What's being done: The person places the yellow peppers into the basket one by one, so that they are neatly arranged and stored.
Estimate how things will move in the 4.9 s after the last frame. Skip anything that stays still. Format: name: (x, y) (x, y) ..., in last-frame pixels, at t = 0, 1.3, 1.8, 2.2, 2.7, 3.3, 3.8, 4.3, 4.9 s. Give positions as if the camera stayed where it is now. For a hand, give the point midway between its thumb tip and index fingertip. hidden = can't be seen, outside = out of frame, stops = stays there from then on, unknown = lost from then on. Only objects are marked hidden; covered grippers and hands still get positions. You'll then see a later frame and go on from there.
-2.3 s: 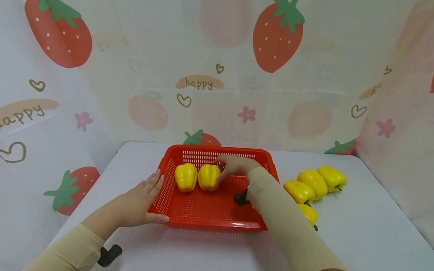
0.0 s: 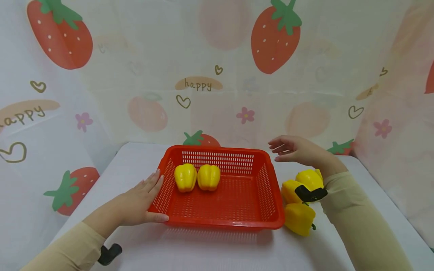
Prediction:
yellow bell pepper: (299, 219) (299, 219) (299, 219) (300, 220) (306, 224) (306, 230) (303, 232) stops
right hand: (265, 152) (294, 187) (293, 199) (294, 204) (295, 207) (298, 211) (303, 219) (302, 219) (296, 221)

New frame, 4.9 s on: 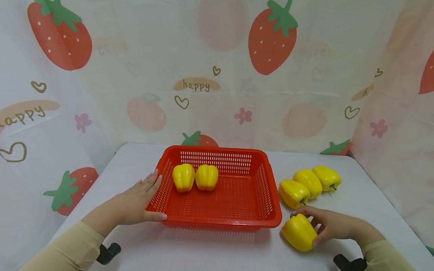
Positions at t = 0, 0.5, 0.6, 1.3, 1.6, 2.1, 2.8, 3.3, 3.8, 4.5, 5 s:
yellow bell pepper: (300, 233) (300, 230) (298, 229) (296, 225) (295, 223) (300, 213) (303, 204) (299, 187) (285, 170) (262, 160) (244, 162)
right hand: (293, 220) (293, 220) (293, 219) (291, 215) (291, 214) (296, 206) (298, 198) (295, 183) (281, 169) (260, 160) (243, 161)

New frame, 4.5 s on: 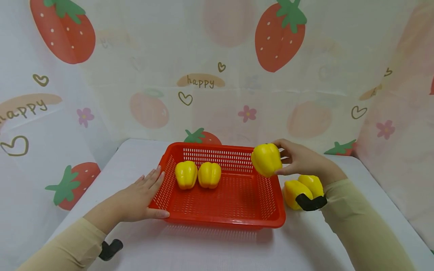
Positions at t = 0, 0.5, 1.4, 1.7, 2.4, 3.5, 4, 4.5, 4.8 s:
yellow bell pepper: (267, 160) (248, 161) (234, 158) (233, 162) (233, 165) (232, 173) stops
right hand: (264, 159) (247, 160) (233, 157) (232, 161) (231, 164) (229, 169) stops

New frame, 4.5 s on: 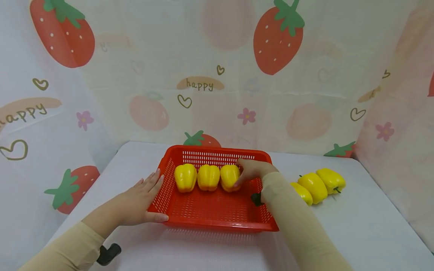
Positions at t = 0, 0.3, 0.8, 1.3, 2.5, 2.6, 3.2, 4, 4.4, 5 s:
right hand: (229, 173) (230, 172) (231, 172) (231, 167) (239, 156) (240, 155) (259, 154) (285, 171) (287, 180) (286, 187)

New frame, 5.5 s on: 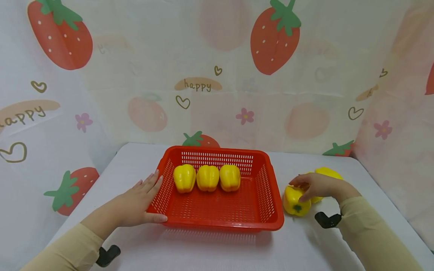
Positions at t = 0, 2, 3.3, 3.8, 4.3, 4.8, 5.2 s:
yellow bell pepper: (297, 201) (294, 208) (292, 207) (293, 206) (294, 202) (295, 192) (296, 184)
right hand: (286, 190) (293, 200) (284, 199) (285, 199) (289, 196) (291, 187) (292, 179)

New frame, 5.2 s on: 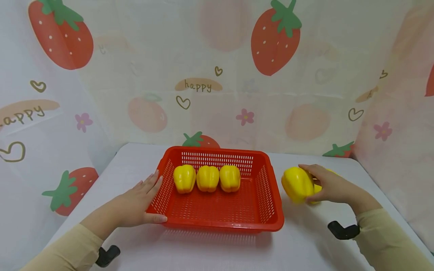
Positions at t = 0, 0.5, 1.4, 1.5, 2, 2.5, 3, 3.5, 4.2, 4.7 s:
yellow bell pepper: (298, 184) (289, 170) (255, 167) (250, 168) (231, 174) (216, 178) (200, 186) (191, 195) (188, 197) (185, 197)
right hand: (292, 180) (284, 168) (251, 163) (246, 165) (229, 170) (214, 173) (198, 181) (192, 188) (188, 190) (185, 191)

